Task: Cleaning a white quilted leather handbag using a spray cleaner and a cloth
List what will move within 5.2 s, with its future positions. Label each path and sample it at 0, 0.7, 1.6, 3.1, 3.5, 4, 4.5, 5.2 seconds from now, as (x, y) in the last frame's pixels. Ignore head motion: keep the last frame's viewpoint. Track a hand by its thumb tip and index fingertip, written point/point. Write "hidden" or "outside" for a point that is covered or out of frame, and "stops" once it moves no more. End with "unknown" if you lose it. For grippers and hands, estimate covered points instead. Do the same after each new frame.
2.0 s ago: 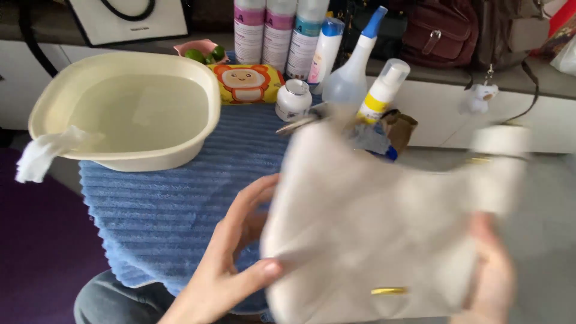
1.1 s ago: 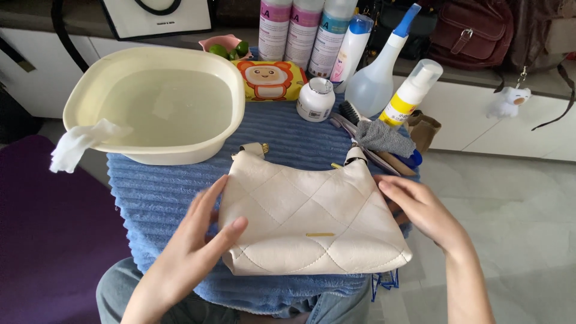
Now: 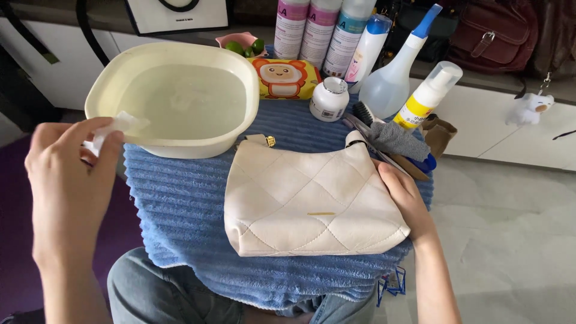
white wipe cloth: (110, 131) (130, 74) (176, 88) hidden hidden hidden hidden hidden
left hand: (113, 140)/(100, 119) (102, 30)/(113, 40) (164, 0)/(153, 42) (210, 52)/(206, 69) (186, 67)/(210, 66) (215, 55)/(207, 67) (179, 69)/(204, 62) (203, 46)/(190, 56)

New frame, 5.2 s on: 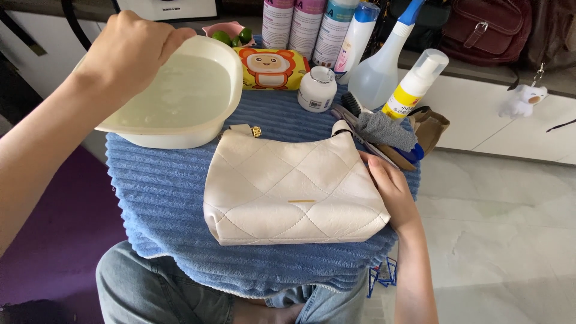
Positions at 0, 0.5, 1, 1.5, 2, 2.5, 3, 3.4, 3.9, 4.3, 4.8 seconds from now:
white wipe cloth: hidden hidden hidden hidden hidden hidden hidden hidden (310, 82) (306, 93) (308, 96)
blue jar lid: (415, 153) (415, 153) (413, 145) (449, 117) (327, 50) (317, 71) (319, 74) (318, 72) (320, 71) stops
left hand: (184, 33)/(172, 44) (179, 47)/(167, 56) (142, 48)/(171, 36) (148, 34)/(129, 58) (128, 6)/(103, 34) (300, 113)/(303, 124) (324, 105)/(305, 78) (322, 104)/(308, 81) (308, 102)/(298, 70) (296, 84)/(299, 78) (311, 94)/(312, 68)
right hand: (371, 161)/(357, 154) (427, 168)/(423, 141) (411, 155)/(418, 130) (456, 125)/(458, 104) (330, 62)/(329, 36) (320, 78)/(313, 61) (314, 68)/(317, 58) (308, 83)/(316, 62) (307, 88)/(306, 82) (329, 90)/(323, 85) (319, 102)/(316, 92)

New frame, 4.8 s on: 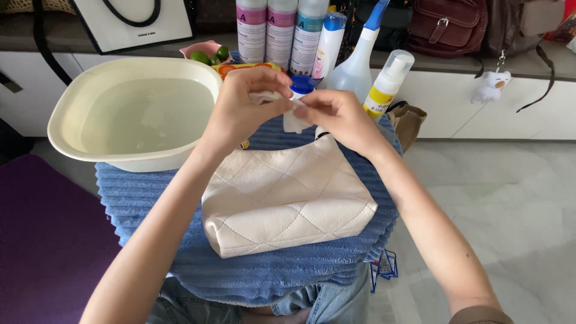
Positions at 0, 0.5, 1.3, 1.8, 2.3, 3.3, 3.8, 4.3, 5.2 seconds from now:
white wipe cloth: (290, 110) (325, 101) (301, 109) (300, 114) (304, 104) (300, 86) (277, 65) (269, 107) (269, 106)
left hand: (292, 108)/(290, 83) (296, 126)/(291, 109) (282, 87)/(295, 94) (291, 97)/(289, 94) (262, 77)/(289, 102) (279, 120)/(269, 70) (226, 76)/(283, 82) (201, 60)/(272, 63) (232, 81)/(276, 76)
right hand: (301, 114)/(296, 104) (353, 60)/(341, 65) (321, 75)/(318, 84) (331, 71)/(323, 79) (332, 58)/(318, 53) (334, 80)/(333, 46) (302, 65)/(272, 1) (326, 67)/(332, 35) (354, 10)/(370, 1)

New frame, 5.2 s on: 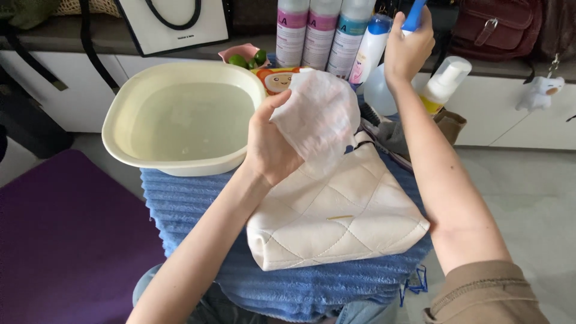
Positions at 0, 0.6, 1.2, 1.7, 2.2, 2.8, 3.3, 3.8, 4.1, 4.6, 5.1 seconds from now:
white wipe cloth: (317, 117) (290, 100) (289, 102) (291, 104) (296, 106) (306, 120) (302, 111) (281, 130) (292, 128) (298, 121) (312, 137)
clear spray bottle with blue trigger head: (387, 81) (407, 115) (415, 157) (426, 163) (436, 151) (415, 156) (423, 144) (404, 79) (383, 70) (386, 83) (394, 88)
left hand: (283, 92)/(325, 86) (254, 90)/(286, 71) (242, 88)/(285, 65) (237, 87)/(288, 66) (243, 87)/(298, 65) (258, 88)/(314, 81) (286, 95)/(308, 86) (270, 82)/(277, 107) (290, 105)/(293, 84) (288, 99)/(294, 70) (283, 81)/(325, 77)
right hand: (402, 16)/(420, 6) (375, 45)/(365, 60) (355, 121)/(357, 131) (364, 130)/(364, 137) (381, 112)/(382, 119) (354, 116)/(354, 123) (392, 82)/(383, 93) outside/(417, 25) outside (404, 17)/(414, 15) (349, 127)/(344, 81)

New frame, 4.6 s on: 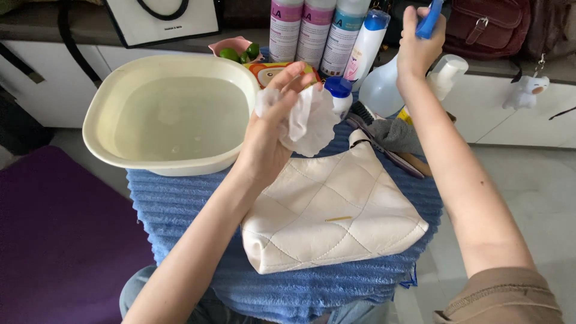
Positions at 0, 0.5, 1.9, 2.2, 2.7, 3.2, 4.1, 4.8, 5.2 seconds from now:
white wipe cloth: (304, 119) (320, 136) (436, 229) (414, 244) (400, 227) (386, 223) (301, 242) (300, 235) (364, 235)
left hand: (295, 96)/(300, 65) (291, 78)/(335, 74) (384, 236)/(400, 215) (380, 240)/(398, 195) (367, 230)/(373, 169) (377, 247)/(351, 164) (277, 256)/(281, 234) (260, 241)/(266, 219) (262, 240)/(265, 220)
right hand: (409, 13)/(419, 13) (357, 127)/(353, 78) (517, 206)/(462, 169) (456, 236)/(441, 208) (446, 214)/(448, 183) (359, 259)/(375, 239) (298, 271)/(308, 231) (282, 302)/(299, 230) (338, 283)/(352, 233)

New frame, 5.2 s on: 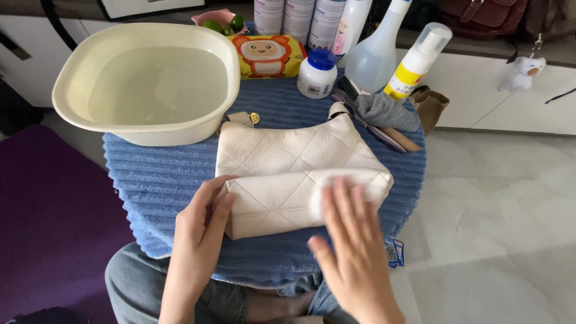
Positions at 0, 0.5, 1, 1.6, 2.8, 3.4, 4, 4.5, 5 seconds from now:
white quilted handbag: (300, 178) (301, 178) (302, 197) (307, 210) (311, 227) (291, 185) (289, 177) (298, 172) (294, 178)
white wipe cloth: (335, 192) (256, 216) (327, 189) (333, 194) (334, 204) (333, 183) (338, 180) (230, 199) (284, 198)
left hand: (232, 196)/(237, 178) (228, 201)/(233, 177) (239, 207)/(239, 190) (267, 230)/(242, 186) (258, 245)/(246, 195) (251, 222)/(224, 191) (242, 225)/(235, 212) (240, 227)/(234, 214) (239, 233)/(234, 220)
right hand: (308, 239)/(323, 190) (248, 274)/(249, 211) (315, 196)/(325, 177) (326, 199)/(327, 183) (334, 214)/(323, 189) (340, 193)/(331, 172) (355, 178)/(347, 178) (226, 233)/(235, 200) (288, 183)/(299, 196)

